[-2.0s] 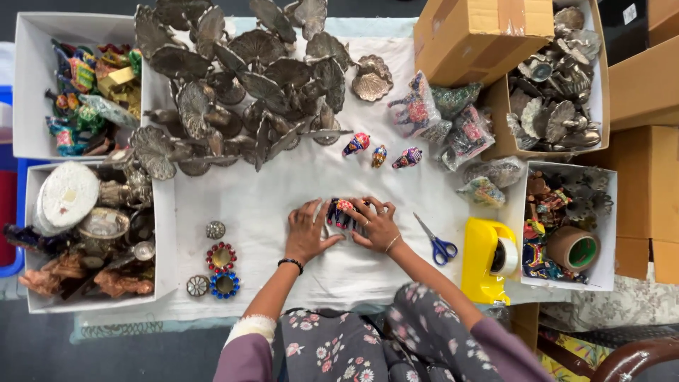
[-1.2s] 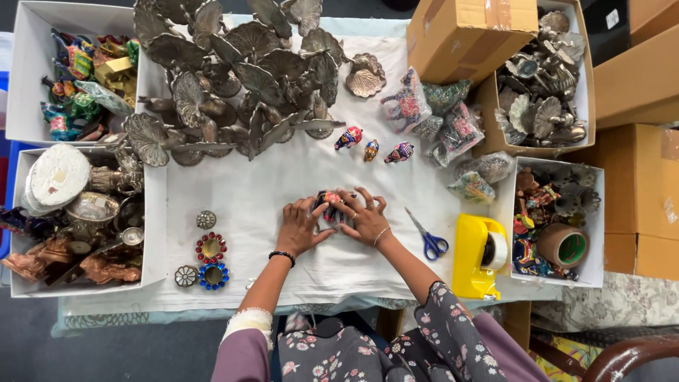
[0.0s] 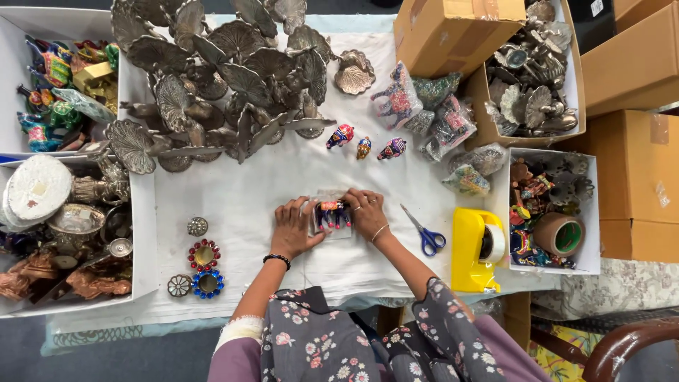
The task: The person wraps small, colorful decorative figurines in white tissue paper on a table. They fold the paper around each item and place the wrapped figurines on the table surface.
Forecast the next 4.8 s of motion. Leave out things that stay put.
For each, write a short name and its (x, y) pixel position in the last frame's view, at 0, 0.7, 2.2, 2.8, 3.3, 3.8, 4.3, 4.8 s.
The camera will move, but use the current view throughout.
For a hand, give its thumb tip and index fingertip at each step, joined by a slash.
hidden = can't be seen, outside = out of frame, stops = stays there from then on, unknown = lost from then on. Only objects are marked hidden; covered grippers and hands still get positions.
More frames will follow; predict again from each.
dark blue and orange elephant figurine: (332, 214) (333, 197) (332, 204) (330, 179) (343, 193) (334, 202) stops
right hand: (348, 212)/(342, 197) (349, 208)/(344, 192) (343, 223)/(343, 202) (349, 209)/(342, 190) (342, 217)/(349, 206) (340, 229)/(333, 222) (333, 233)/(328, 225) (333, 235)/(326, 227)

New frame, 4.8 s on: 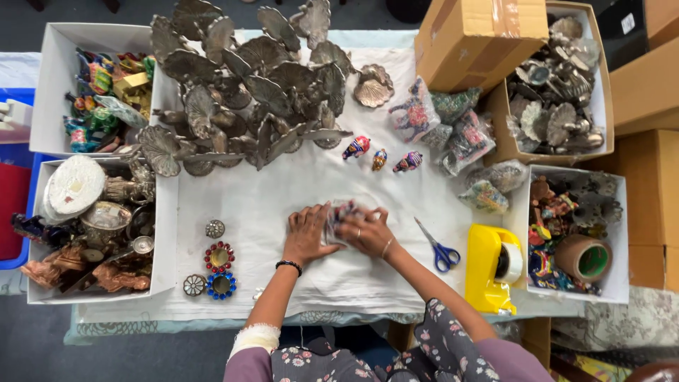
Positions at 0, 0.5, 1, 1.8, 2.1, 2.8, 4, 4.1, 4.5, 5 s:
dark blue and orange elephant figurine: (346, 216) (419, 189) (418, 176) stops
brown packing tape roll: (582, 258) (582, 258) (582, 258) (600, 238) (546, 229) stops
blue and yellow long-legged animal figurine: hidden hidden hidden hidden hidden hidden (404, 205) (367, 214) (345, 214) (346, 207)
left hand: (342, 249)/(328, 205) (342, 243)/(330, 202) (344, 237)/(336, 202) (343, 232)/(337, 206) (344, 230)/(338, 205) (347, 233)/(340, 209) (347, 240)/(339, 203) (341, 240)/(334, 202) (333, 243)/(328, 199) (331, 249)/(329, 196)
right hand: (344, 245)/(337, 236) (425, 180)/(433, 179) (437, 164)/(429, 173) (608, 245)/(599, 249) (594, 259)/(594, 258) (524, 253)/(569, 238) (409, 210)/(415, 197) (370, 214)/(375, 199) (347, 221)/(352, 203) (342, 217)/(353, 202)

